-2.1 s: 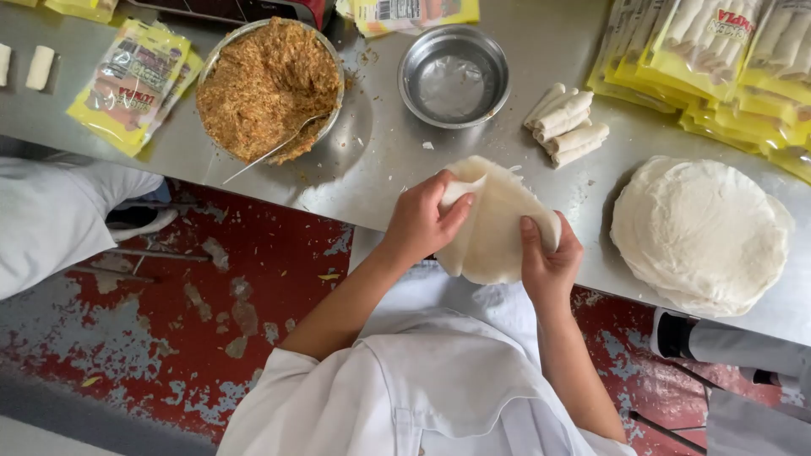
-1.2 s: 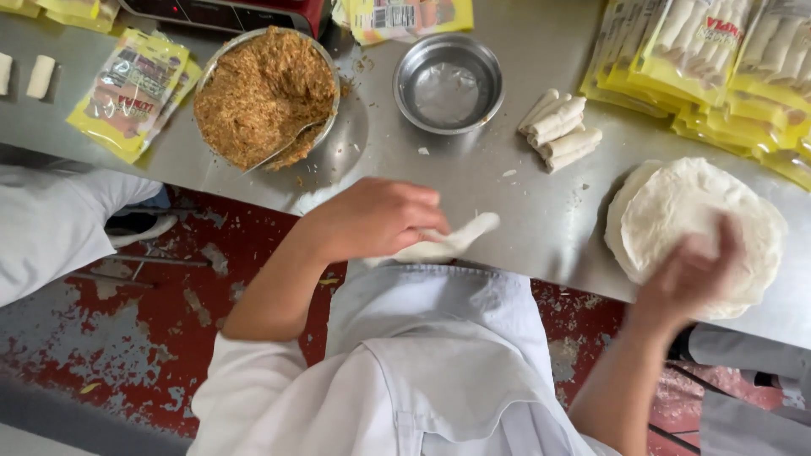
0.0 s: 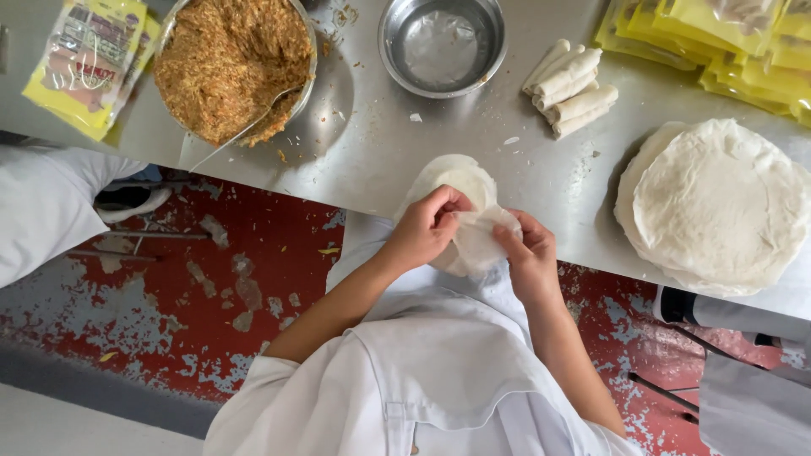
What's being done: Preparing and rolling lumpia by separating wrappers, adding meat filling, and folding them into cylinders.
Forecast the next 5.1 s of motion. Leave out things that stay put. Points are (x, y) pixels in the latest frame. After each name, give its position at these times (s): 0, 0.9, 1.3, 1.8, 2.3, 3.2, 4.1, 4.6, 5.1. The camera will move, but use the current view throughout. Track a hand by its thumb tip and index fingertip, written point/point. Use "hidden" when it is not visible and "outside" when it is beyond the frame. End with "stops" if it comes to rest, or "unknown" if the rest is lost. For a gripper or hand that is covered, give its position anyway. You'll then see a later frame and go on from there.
thin white lumpia wrapper: (459, 215) (470, 221) (515, 184) (467, 218) (478, 193) (428, 174) (476, 172) (469, 172) (459, 176)
left hand: (455, 212)/(467, 205) (480, 219)/(461, 160) (476, 209)/(486, 193) (445, 198)/(438, 198) (431, 168)/(423, 181) (425, 186)/(400, 114) (417, 201)/(436, 196) (423, 164)/(432, 147) (234, 151)/(218, 150)
right hand: (496, 225)/(494, 216) (500, 204)/(487, 213) (520, 202)/(528, 180) (507, 200)/(518, 231) (558, 180)/(546, 197) (507, 248)/(609, 184) (496, 225)/(483, 220) (521, 183)/(514, 178) (486, 237)/(475, 232)

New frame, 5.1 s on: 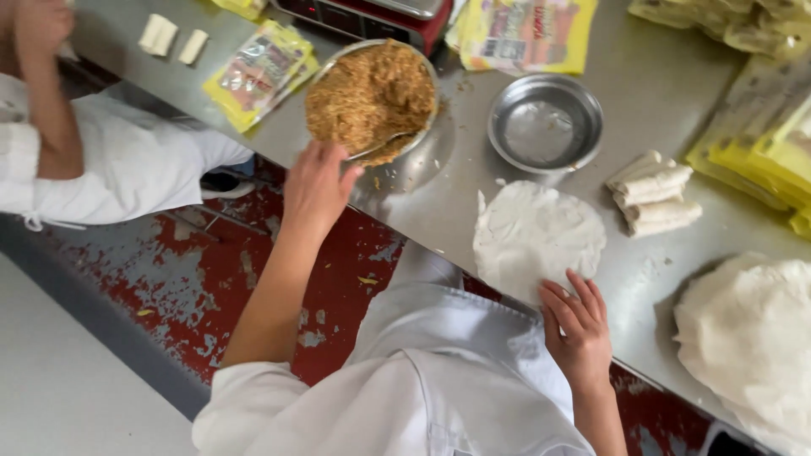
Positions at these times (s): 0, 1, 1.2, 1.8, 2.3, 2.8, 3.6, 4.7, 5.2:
metal fork: (367, 151) (379, 149) (477, 240) (374, 146) (349, 165) stops
thin white lumpia wrapper: (539, 241) (539, 241) (539, 241) (545, 221) (552, 224) (556, 220) (552, 248) (561, 242) (562, 235)
left hand: (360, 166)/(348, 162) (357, 165)/(371, 151) (451, 239)/(466, 228) (385, 169)/(390, 160) (519, 231)/(531, 226) (513, 226)/(532, 215) (557, 232)/(571, 208) (545, 255)/(550, 255) (545, 246)/(558, 245)
right hand: (549, 302)/(541, 293) (548, 299)/(541, 288) (548, 299)/(546, 287) (586, 239)/(589, 227) (559, 256)/(562, 249) (546, 252)/(555, 237) (551, 283)/(550, 257) (576, 266)/(572, 259) (576, 257)/(571, 248)

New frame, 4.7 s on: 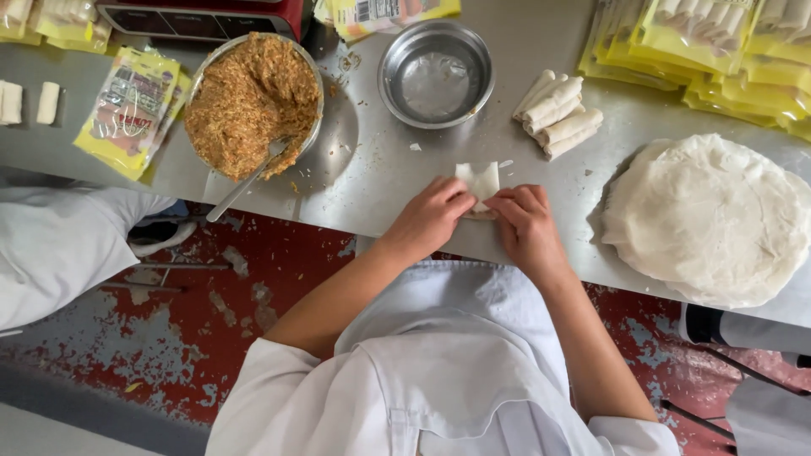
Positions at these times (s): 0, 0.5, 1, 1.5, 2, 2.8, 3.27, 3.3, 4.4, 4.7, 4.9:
thin white lumpia wrapper: (478, 190) (477, 183) (472, 180) (472, 173) (469, 185) (567, 111) stops
thin white lumpia wrapper: (705, 219) (705, 219) (705, 219) (705, 219) (705, 219) (705, 219) (704, 214) (705, 213) (436, 239) (429, 201) (442, 237)
left hand: (465, 208)/(469, 206) (461, 200)/(473, 195) (460, 187)/(449, 187) (459, 183)/(460, 173) (445, 191)/(477, 182) (447, 190)/(454, 184) (473, 215)/(482, 209) (481, 224)/(491, 217) (427, 207)/(431, 222) (456, 264)/(447, 210) (432, 251)/(446, 239)
right hand: (494, 209)/(489, 203) (493, 200)/(486, 193) (497, 185)/(483, 177) (488, 185)/(483, 154) (489, 191)/(483, 172) (669, 190)/(709, 179) (710, 236)/(731, 247) (702, 232)/(730, 242) (463, 243)/(462, 212) (468, 230)/(458, 208) (442, 271)/(441, 228)

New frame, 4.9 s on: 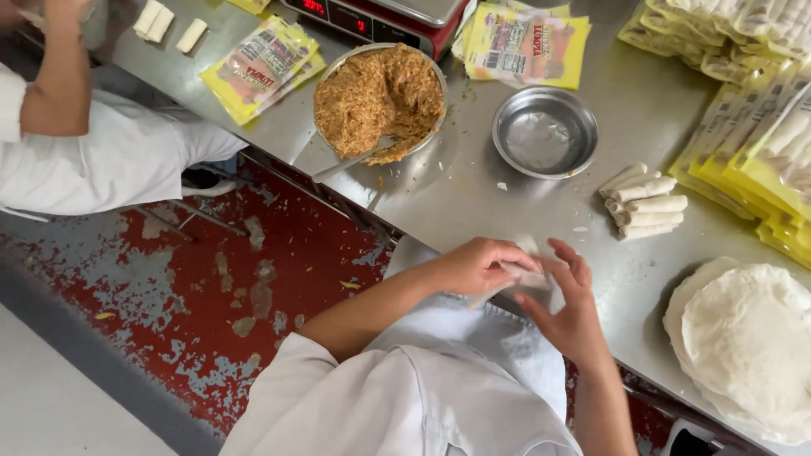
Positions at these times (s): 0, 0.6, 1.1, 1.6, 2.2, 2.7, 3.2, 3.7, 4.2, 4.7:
metal fork: (352, 160) (352, 160) (361, 154) (362, 142) (363, 126) (489, 248) (468, 255) (385, 137) (369, 139) (369, 139)
thin white lumpia wrapper: (509, 271) (534, 245) (532, 249) (532, 249) (532, 249) (532, 249) (532, 249) (532, 249) (540, 233) (540, 235)
left hand: (518, 276)/(536, 269) (484, 250)/(508, 254) (367, 164)/(354, 158) (368, 142)/(369, 144) (345, 139)/(360, 124) (476, 243)/(487, 245) (452, 247)/(463, 250) (390, 148)/(397, 140) (521, 256)/(546, 238) (515, 236)/(522, 234)
right hand: (517, 298)/(532, 259) (567, 285)/(558, 274) (480, 271)/(493, 227) (478, 286)/(477, 238) (469, 286)/(481, 234) (570, 275)/(572, 237) (554, 274)/(557, 244) (542, 295)/(547, 283) (577, 242)/(574, 237) (558, 258)/(560, 257)

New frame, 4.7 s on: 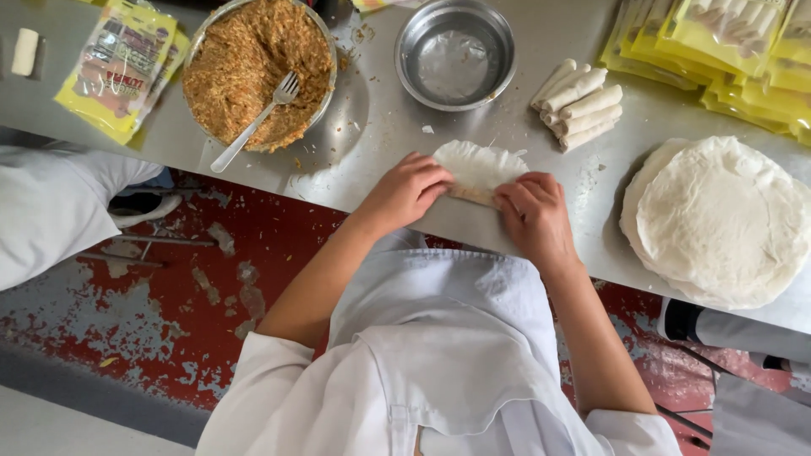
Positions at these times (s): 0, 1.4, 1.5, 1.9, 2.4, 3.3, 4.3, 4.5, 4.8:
thin white lumpia wrapper: (479, 174) (484, 191) (483, 192) (488, 195) (485, 191) (484, 177) (599, 147) stops
left hand: (445, 187)/(452, 184) (485, 106)/(462, 99) (488, 122)/(478, 97) (489, 194)/(513, 163) (484, 206)/(493, 199) (472, 180)/(477, 179) (476, 210)/(490, 205) (472, 206)/(486, 201) (477, 202)/(487, 196)
right hand: (497, 197)/(499, 195) (485, 229)/(488, 201) (481, 229)/(485, 205) (478, 234)/(482, 205) (513, 208)/(505, 201) (508, 188)/(497, 177) (626, 129)/(640, 112) (626, 132)/(677, 96) (777, 224)/outside

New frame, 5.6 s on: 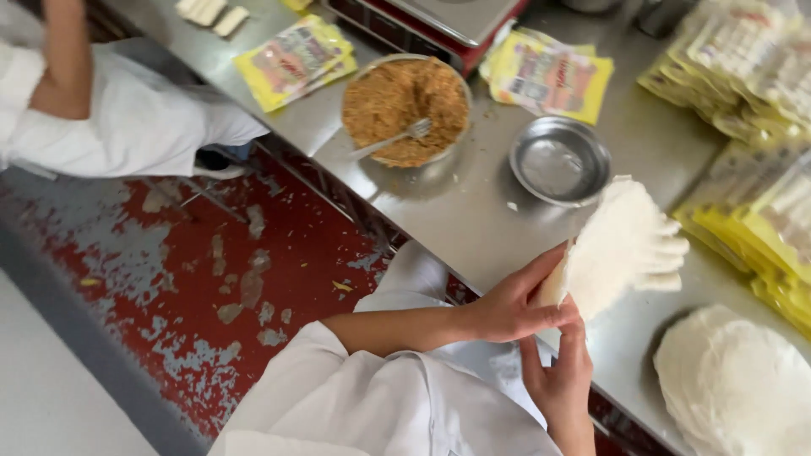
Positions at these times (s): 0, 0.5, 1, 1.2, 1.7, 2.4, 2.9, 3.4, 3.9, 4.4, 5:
small bunch of round wrappers: (606, 251) (546, 286) (537, 281) (543, 283) (542, 279) (545, 300) (542, 312) (537, 311) (536, 308) (549, 291) (549, 308)
left hand: (574, 308)/(584, 241) (548, 330)/(560, 311) (564, 338)/(540, 318) (556, 318)/(562, 308) (548, 286)/(545, 286) (566, 314)/(572, 306) (563, 301)/(567, 288) (559, 307)/(555, 292) (566, 282)/(556, 283) (576, 295)/(573, 290) (565, 294)/(563, 288)
right hand: (528, 335)/(561, 300) (593, 329)/(586, 331) (580, 326)/(564, 324) (580, 328)/(570, 326) (591, 326)/(574, 327) (569, 315)/(582, 293) (566, 319)/(568, 301) (563, 314)/(554, 305) (573, 309)/(558, 303) (593, 324)/(587, 325) (589, 322)/(594, 302)

